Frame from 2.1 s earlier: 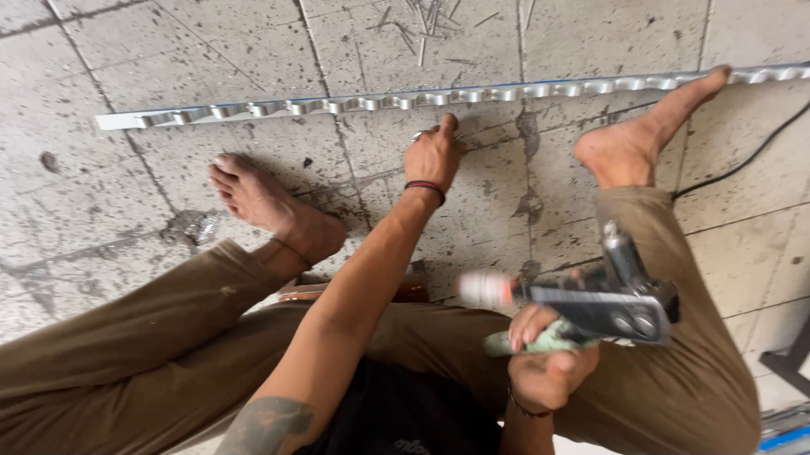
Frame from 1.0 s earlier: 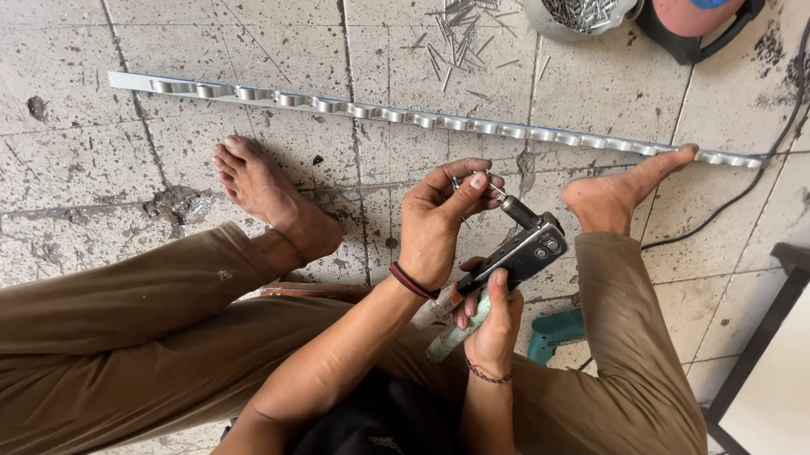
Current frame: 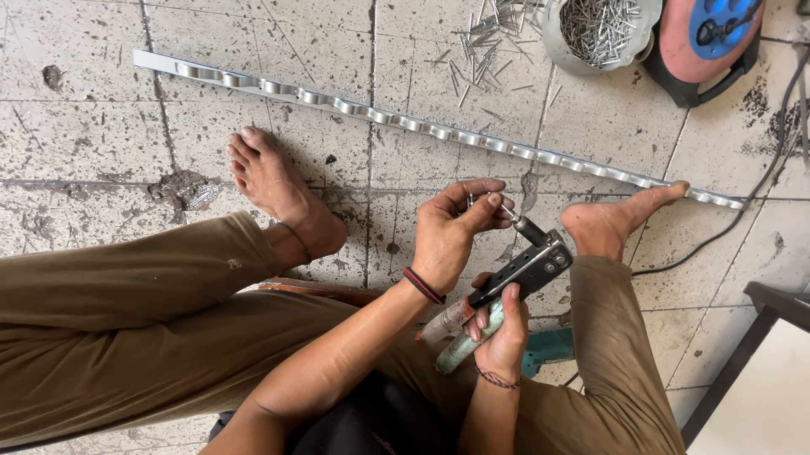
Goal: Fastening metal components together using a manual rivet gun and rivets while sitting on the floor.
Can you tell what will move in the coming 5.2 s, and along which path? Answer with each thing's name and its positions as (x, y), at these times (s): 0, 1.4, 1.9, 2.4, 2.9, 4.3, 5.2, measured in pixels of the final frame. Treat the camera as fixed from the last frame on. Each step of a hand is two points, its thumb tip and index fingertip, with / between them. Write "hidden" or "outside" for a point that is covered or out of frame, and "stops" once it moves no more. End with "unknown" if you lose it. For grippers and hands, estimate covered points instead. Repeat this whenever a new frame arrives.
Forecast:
hand rivet gun with green and orange grips: (506, 281) (451, 226) (452, 256) (486, 272) (484, 246) (468, 200) (468, 198)
long aluminium rail with wavy strip: (458, 135) (458, 135) (455, 126) (457, 117) (497, 156) (508, 159) (508, 159)
left hand: (493, 201)/(499, 186) (426, 155)/(446, 151) (313, 121)/(308, 101) (360, 106)/(352, 76) (425, 168)/(422, 139) (483, 153)/(480, 176) (485, 137)/(480, 179)
right hand: (518, 286)/(477, 280) (424, 260)/(431, 249) (431, 273)/(423, 256) (460, 288)/(454, 270) (461, 256)/(463, 241) (447, 219)/(455, 223) (444, 240)/(445, 248)

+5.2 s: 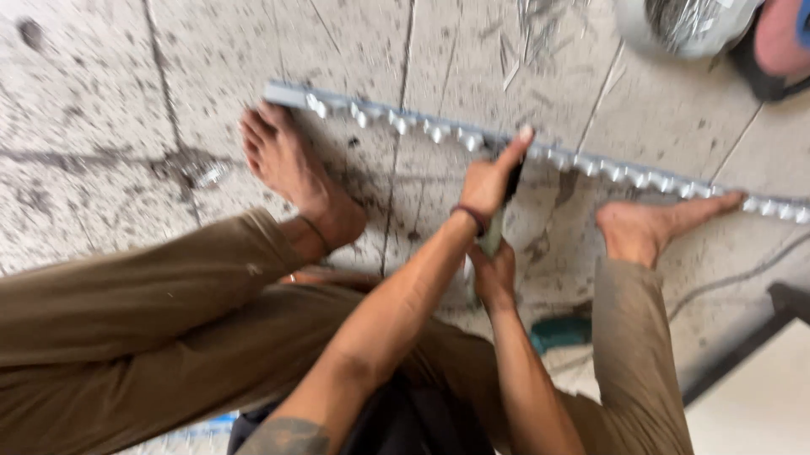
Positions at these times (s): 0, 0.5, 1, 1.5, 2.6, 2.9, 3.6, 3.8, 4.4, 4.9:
hand rivet gun with green and orange grips: (500, 202) (495, 217) (489, 211) (513, 217) (572, 311) (555, 301) (513, 269) (524, 235) (460, 192) (449, 180)
small bunch of silver rivets: hidden hidden hidden hidden (545, 210) (545, 218) (477, 189) (463, 183) (431, 169) (430, 169)
left hand: (535, 141)/(514, 180) (529, 143)/(504, 175) (531, 139)/(512, 171) (525, 139)/(530, 183) (551, 205)/(550, 196) (555, 215)/(550, 201) (518, 166)/(538, 166) (514, 148)/(537, 147) (419, 140)/(437, 149) (421, 139)/(441, 148)
right hand: (467, 245)/(466, 252) (456, 251)/(457, 253) (464, 259)/(467, 248) (471, 253)/(474, 251) (579, 315)/(544, 294) (579, 300)/(528, 289) (487, 297)/(495, 281) (486, 260)/(524, 224) (431, 209)/(433, 213) (430, 195)/(445, 193)

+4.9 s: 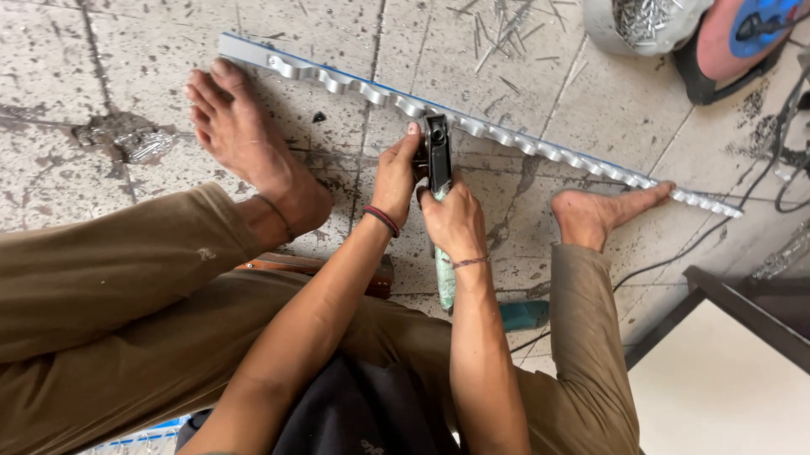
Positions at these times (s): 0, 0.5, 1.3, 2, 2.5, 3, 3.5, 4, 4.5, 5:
hand rivet gun with green and orange grips: (439, 177) (462, 189) (453, 185) (423, 206) (416, 205) (465, 214) (523, 319) (511, 256) (516, 250) (437, 193)
small bunch of silver rivets: (419, 164) hidden hidden hidden hidden hidden (449, 140) (505, 165) (508, 177) hidden
left hand: (413, 133)/(431, 144) (490, 138)/(476, 154) (483, 117)/(469, 155) (426, 113)/(426, 148) (427, 118)/(425, 162) (475, 109)/(474, 145) (445, 149)/(459, 127) (508, 162)/(506, 153) (513, 181)/(507, 173) (441, 112)/(455, 106)
right hand: (421, 192)/(433, 189) (441, 209)/(446, 207) (424, 224)/(430, 219) (420, 244)/(428, 251) (398, 247)/(404, 243) (443, 295)/(439, 286) (500, 336)/(556, 291) (514, 243)/(482, 239) (513, 235)/(478, 244) (423, 220)/(444, 210)

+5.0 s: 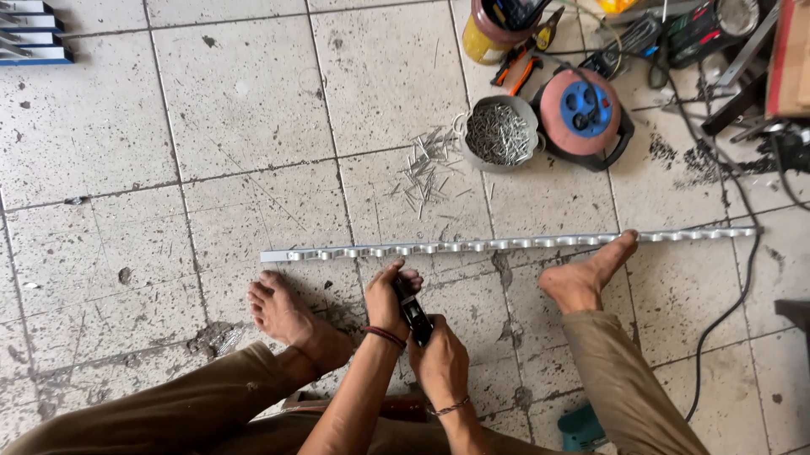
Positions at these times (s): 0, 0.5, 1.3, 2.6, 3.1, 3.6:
hand rivet gun with green and orange grips: (414, 313) (422, 313) (408, 328) (382, 297) (390, 303) (403, 288)
left hand: (392, 267)/(400, 261) (395, 272)/(405, 270) (381, 270)/(386, 273) (370, 284)/(378, 281) (377, 257)/(386, 279) (370, 253)/(384, 281)
right hand: (414, 336)/(426, 323) (413, 333)/(428, 310) (427, 361)/(431, 317) (365, 313)/(380, 313) (381, 335)/(401, 320) (479, 301)/(513, 279)

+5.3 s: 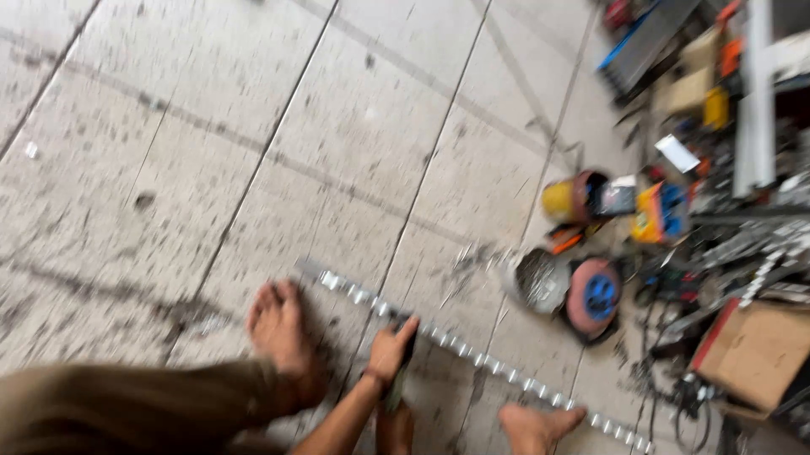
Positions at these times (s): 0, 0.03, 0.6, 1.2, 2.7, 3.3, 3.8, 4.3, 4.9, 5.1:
hand rivet gun with green and orange grips: (400, 367) (402, 370) (468, 391) outside (461, 413) (430, 396) (370, 333) (360, 315) (370, 327) (364, 331)
small bunch of silver rivets: hidden hidden hidden (450, 353) (447, 349) (387, 327) (347, 312) (346, 309) hidden hidden
left hand: (415, 322)/(410, 332) (413, 316)/(410, 327) (451, 313)/(458, 336) (447, 348)/(455, 348) (447, 345)/(451, 338) (424, 315)/(423, 307) (342, 298)/(350, 300) (345, 295)/(352, 300) (383, 273)/(382, 303) (377, 282)/(374, 312)
right hand: (381, 401)/(381, 411) (381, 396)/(383, 404) outside outside (442, 419)/(431, 430) (415, 432)/(423, 430) (345, 350)/(353, 348) (342, 332)/(349, 338) (346, 363)/(357, 365) (344, 373)/(352, 370)

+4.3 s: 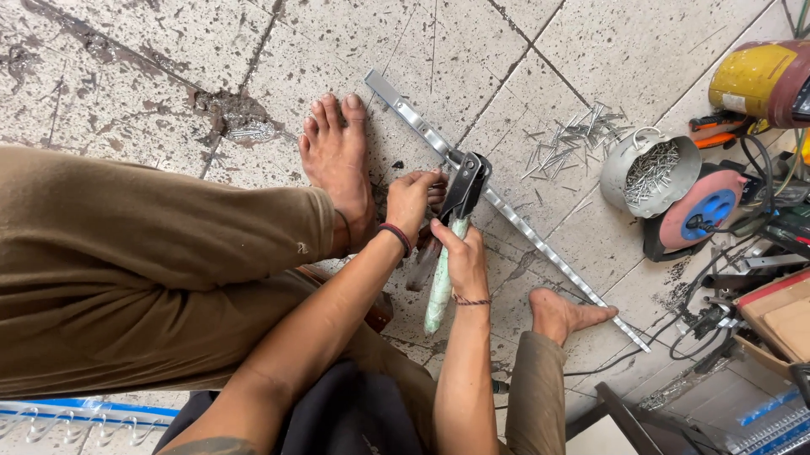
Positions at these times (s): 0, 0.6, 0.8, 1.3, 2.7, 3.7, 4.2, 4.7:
hand rivet gun with green and orange grips: (457, 209) (458, 221) (449, 221) (448, 230) (458, 254) (584, 416) (579, 385) (554, 352)
small bunch of silver rivets: (435, 190) hidden hidden hidden hidden hidden (553, 284) (579, 311)
left hand: (441, 173)/(443, 180) (502, 166)/(482, 197) (489, 174)/(468, 205) (487, 185)/(468, 216) (474, 217)/(460, 250) (526, 261)/(531, 251) (553, 286)/(565, 284) (581, 304)/(576, 304)
right hand: (432, 223)/(435, 229) (421, 250)/(427, 250) (414, 256)/(421, 254) (414, 259)/(418, 263) (439, 281)/(450, 291) (560, 442)/(559, 405) (583, 401)/(544, 367) (556, 363)/(513, 348)

